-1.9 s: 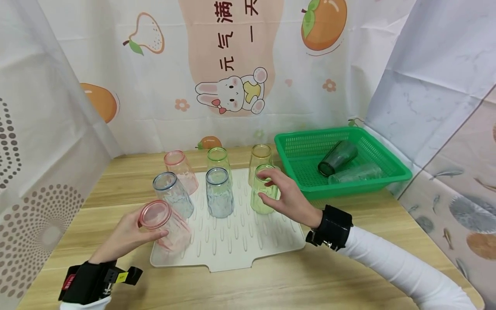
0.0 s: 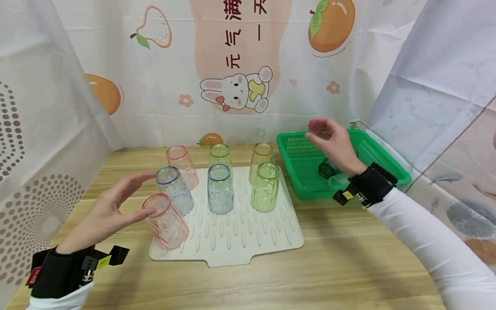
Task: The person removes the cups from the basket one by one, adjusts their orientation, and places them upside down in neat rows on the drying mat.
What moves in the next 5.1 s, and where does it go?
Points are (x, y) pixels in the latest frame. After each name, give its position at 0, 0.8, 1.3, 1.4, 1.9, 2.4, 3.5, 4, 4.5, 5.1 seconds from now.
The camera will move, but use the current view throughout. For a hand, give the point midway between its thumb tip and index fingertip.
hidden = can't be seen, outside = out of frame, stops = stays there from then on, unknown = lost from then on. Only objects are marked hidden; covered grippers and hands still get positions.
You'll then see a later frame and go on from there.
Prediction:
dark gray transparent cup: (332, 165) (332, 165) (332, 165) (332, 165) (333, 160) (329, 163) (322, 143) (308, 131) (264, 152) (247, 181)
left hand: (155, 196) (156, 203) (146, 201) (147, 201) (146, 200) (143, 199) (161, 206) (186, 199) (235, 182) (255, 193)
right hand: (319, 131) (357, 115) (350, 136) (350, 140) (351, 151) (349, 152) (337, 128) (326, 118) (283, 138) (256, 176)

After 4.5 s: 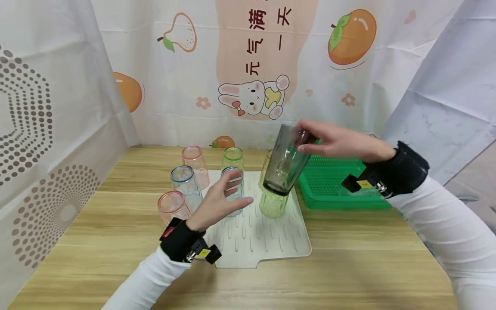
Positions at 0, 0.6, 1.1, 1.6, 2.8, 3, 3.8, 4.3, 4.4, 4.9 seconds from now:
dark gray transparent cup: (288, 159) (262, 186) (256, 191) (243, 192) (251, 209) (253, 210) (270, 197) (261, 193) (260, 195) (260, 200)
left hand: (250, 186) (269, 198) (259, 204) (236, 203) (238, 206) (244, 209) (238, 189) (245, 185) (246, 183) (251, 185)
right hand: (301, 147) (273, 181) (276, 185) (293, 177) (263, 211) (267, 212) (285, 199) (275, 195) (273, 196) (268, 197)

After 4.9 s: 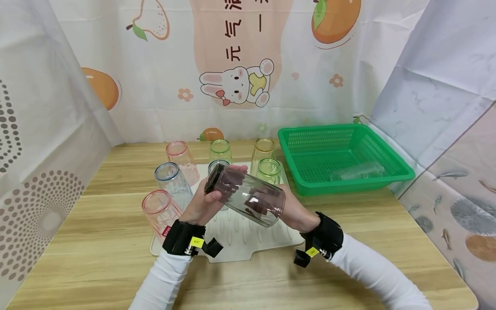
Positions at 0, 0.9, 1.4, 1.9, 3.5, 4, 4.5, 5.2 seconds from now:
dark gray transparent cup: (245, 195) (220, 189) (219, 212) (220, 212) (197, 237) stops
clear colorless cup: (357, 172) (357, 172) (357, 172) (357, 172) (357, 172) (355, 172) (352, 172) (344, 159)
left hand: (233, 180) (225, 184) (229, 207) (229, 202) (218, 200) stops
right hand: (254, 190) (279, 193) (284, 192) (285, 193) (382, 161) unknown

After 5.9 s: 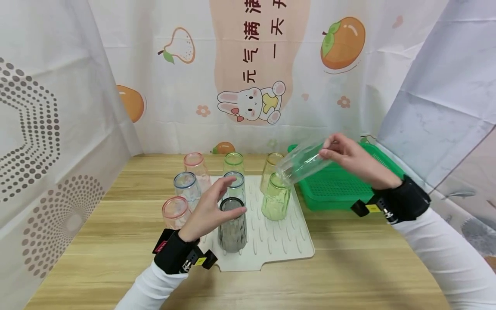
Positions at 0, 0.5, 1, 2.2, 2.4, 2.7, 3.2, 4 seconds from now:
clear colorless cup: (305, 160) (264, 182) (263, 184) (268, 195) (271, 195) (273, 196) (275, 188) (267, 200)
left hand: (244, 195) (262, 194) (263, 195) (257, 199) (260, 201) (258, 196) (243, 180) (256, 178)
right hand: (330, 151) (289, 175) (282, 180) (278, 199) (283, 202) (291, 200) (291, 192) (279, 201)

